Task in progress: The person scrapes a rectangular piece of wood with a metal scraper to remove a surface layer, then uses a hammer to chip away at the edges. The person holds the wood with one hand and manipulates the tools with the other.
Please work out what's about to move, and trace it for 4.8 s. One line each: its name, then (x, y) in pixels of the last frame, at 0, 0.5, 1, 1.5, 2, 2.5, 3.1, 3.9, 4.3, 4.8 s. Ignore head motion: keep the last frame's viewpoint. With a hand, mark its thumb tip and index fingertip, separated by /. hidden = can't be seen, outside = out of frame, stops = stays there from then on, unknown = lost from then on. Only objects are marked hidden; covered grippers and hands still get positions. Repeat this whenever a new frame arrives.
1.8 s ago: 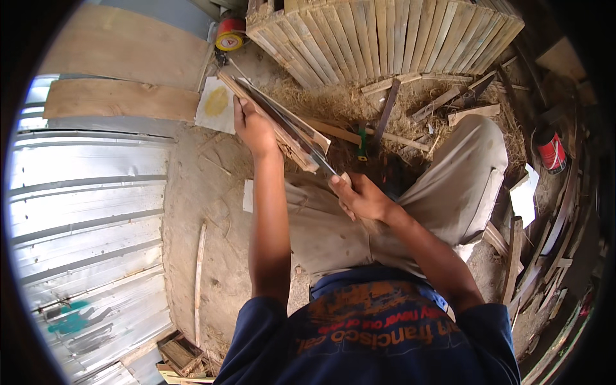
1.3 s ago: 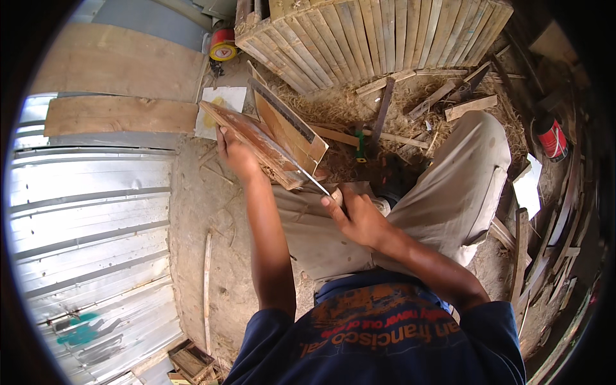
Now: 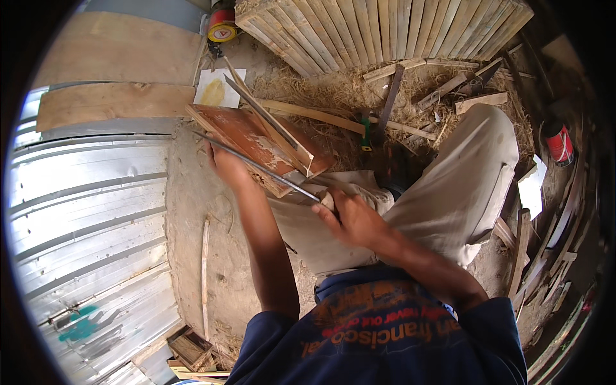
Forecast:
orange-brown rectangular wooden board: (252, 144) (252, 146) (251, 147) (254, 147) (256, 159) (245, 154) (253, 152) (261, 163) (252, 171) (250, 173)
long metal blade with wooden handle: (279, 178) (305, 173) (301, 171) (331, 172) (342, 155) (344, 199) (355, 234) (356, 209) (343, 228) (344, 231)
thin pale veneer sheet: (272, 125) (276, 131) (270, 126) (275, 126) (308, 83) (270, 140) (308, 152) stops
small jagged veneer scrap: hidden hidden hidden hidden (265, 167) (271, 174) (268, 156) (285, 169) (271, 181) (267, 182)
left hand: (213, 139)/(219, 128) (210, 138)/(216, 128) (211, 136)/(217, 126) (209, 137)/(214, 127) (207, 148)/(220, 141) (212, 146)/(223, 135) (217, 131)/(229, 125) (247, 161)/(236, 152) (229, 181)/(228, 168) (223, 182)/(228, 165)
right hand: (321, 206)/(334, 201) (326, 204)/(340, 194) (326, 195)/(339, 194) (332, 183)/(343, 186) (344, 177)/(352, 187) (395, 243)/(393, 215) (414, 282)/(407, 248) (402, 256)/(401, 231) (395, 268)/(385, 237) (391, 269)/(379, 242)

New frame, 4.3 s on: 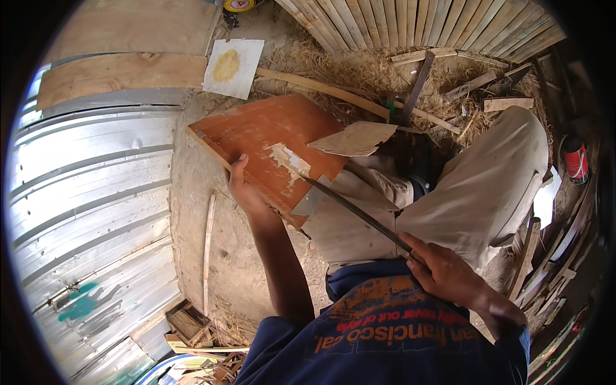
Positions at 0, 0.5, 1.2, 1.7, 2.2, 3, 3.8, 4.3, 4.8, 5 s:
orange-brown rectangular wooden board: (269, 147) (266, 149) (266, 150) (266, 147) (270, 140) (271, 135) (272, 136) (272, 136) (267, 134) (266, 136)
long metal blade with wooden handle: (366, 218) (367, 222) (355, 214) (357, 209) (364, 209) (372, 196) (362, 190) (350, 187) (358, 190) (358, 201)
small jagged veneer scrap: (290, 160) (285, 161) (284, 161) (286, 153) (285, 147) (289, 135) (295, 132) (283, 132) stops
left hand: (244, 157)/(242, 143) (236, 158)/(242, 140) (237, 161)/(240, 148) (239, 151)/(239, 139) (237, 138)/(240, 127) (241, 127)/(244, 117) (239, 121)/(243, 115) (233, 124)/(245, 114) (217, 124)/(238, 113) (219, 127)/(239, 115)
right hand: (415, 265)/(409, 232) (412, 267)/(403, 237) (396, 265)/(393, 234) (394, 255)/(392, 225) (408, 254)/(404, 227) (402, 235)/(398, 209) (405, 244)/(402, 214) (385, 230)/(381, 206) (410, 236)/(405, 207) (411, 251)/(404, 220)

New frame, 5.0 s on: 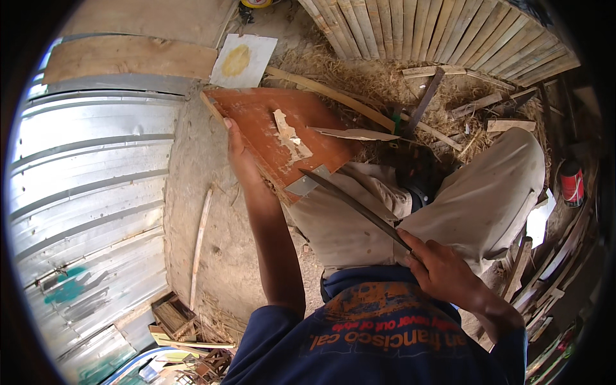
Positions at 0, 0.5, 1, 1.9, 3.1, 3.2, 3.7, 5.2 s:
orange-brown rectangular wooden board: (275, 136) (276, 135) (275, 139) (273, 141) (274, 139) (274, 140) (269, 156) (247, 26)
long metal blade with wooden handle: (361, 209) (362, 204) (352, 203) (321, 167) (360, 181) (357, 180) (364, 164) outside
small jagged veneer scrap: (291, 135) (290, 136) (285, 139) (310, 125) (378, 110) stops
left hand: (229, 122)/(250, 111) (228, 121)/(249, 111) (227, 130)/(248, 118) (232, 132)/(252, 123) (224, 135)/(247, 120) (224, 135)/(247, 119) (246, 167)/(251, 151) (153, 118)/(170, 88)
right hand: (409, 261)/(404, 230) (407, 257)/(401, 224) (393, 251)/(386, 219) (353, 208)/(350, 187) (372, 217)/(381, 203) (372, 215)/(382, 201) (371, 206)/(380, 205) (403, 42)/(409, 21)

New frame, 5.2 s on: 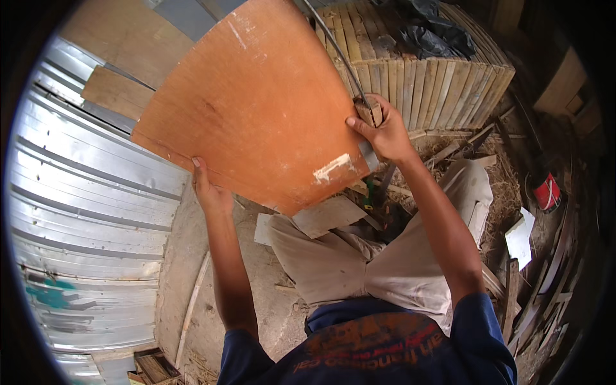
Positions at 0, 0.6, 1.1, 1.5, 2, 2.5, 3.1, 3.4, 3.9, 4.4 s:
orange-brown rectangular wooden board: (258, 111) (288, 144) (295, 158) (300, 160) (303, 161) (302, 163) (307, 171) stops
long metal blade with wooden handle: (345, 63) (381, 163) (333, 198) (350, 197) (354, 197) (349, 195) (347, 192) (338, 194) (337, 204) (337, 201)
left hand: (194, 157)/(203, 143) (264, 157)/(277, 176) (293, 179)/(293, 192) (301, 179)/(299, 178) (308, 184)/(310, 189) (306, 192)/(305, 192) (311, 206)/(312, 203) (309, 211)/(310, 209) (307, 209)/(305, 204) (304, 207)/(302, 203)
right hand: (348, 117)/(353, 102) (374, 192)/(382, 190) (342, 225)/(348, 231) (347, 223)/(354, 234) (352, 219)/(355, 231) (351, 215)/(351, 231) (349, 208)/(349, 221) (352, 211)/(351, 226) (352, 220)/(351, 233) (351, 221)/(350, 236)

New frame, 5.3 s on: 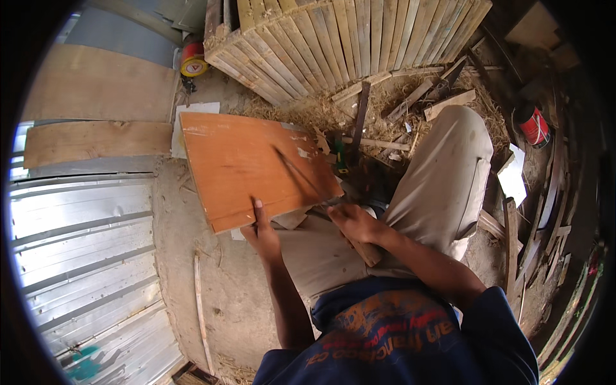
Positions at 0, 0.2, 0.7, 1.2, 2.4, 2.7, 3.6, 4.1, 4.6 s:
orange-brown rectangular wooden board: (256, 167) (254, 167) (253, 180) (257, 181) (262, 182) (267, 182) (265, 180) (269, 182) (268, 176)
long metal blade with wooden handle: (313, 190) (328, 183) (329, 171) (291, 189) (328, 174) (328, 179) (333, 184) (333, 182) (332, 177)
left hand: (255, 201)/(255, 197) (252, 201)/(249, 194) (173, 237)/(199, 207) (207, 210)/(209, 195) (226, 221)/(226, 202) (246, 222)/(235, 203) (254, 226)/(235, 208) (249, 222)/(235, 204) (241, 213)/(228, 197)
right hand: (333, 209)/(334, 219) (334, 206)/(338, 218) (341, 197)/(347, 201) (323, 222)/(319, 197) (340, 207)/(340, 187) (351, 218)/(351, 200) (352, 223)/(351, 202) (346, 224)/(346, 204) (352, 223)/(352, 205)

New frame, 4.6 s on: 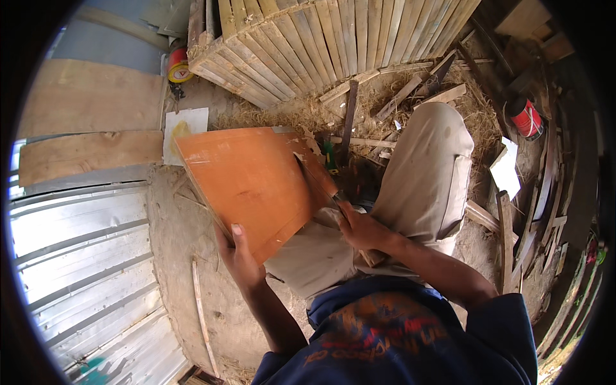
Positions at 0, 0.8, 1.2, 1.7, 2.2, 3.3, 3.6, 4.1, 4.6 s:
orange-brown rectangular wooden board: (257, 185) (246, 168) (247, 159) (247, 164) (245, 167) (246, 154) (237, 142) (237, 137) (241, 141)
long metal blade with wooden handle: (322, 179) (297, 187) (316, 175) (305, 179) (309, 182) (408, 109) (401, 127) stops
hammer with green and yellow handle: (330, 156) (330, 156) (330, 156) (330, 156) (330, 156) (330, 156) (330, 156) (325, 150) (336, 132)
left hand: (232, 224)/(220, 207) (182, 175)/(192, 168) (184, 163)/(193, 156) (180, 173)/(191, 165) (171, 180)/(191, 167) (154, 142)/(174, 129) (171, 116)/(185, 112) (177, 110)/(190, 107) (200, 94)/(205, 93)
right hand: (343, 225)/(343, 206) (327, 215)/(326, 193) (328, 207)/(327, 190) (327, 204)/(325, 186) (328, 205)/(325, 187) (397, 129)/(397, 124) (344, 145)/(343, 140) (320, 155)/(335, 146) (324, 132)/(332, 132)

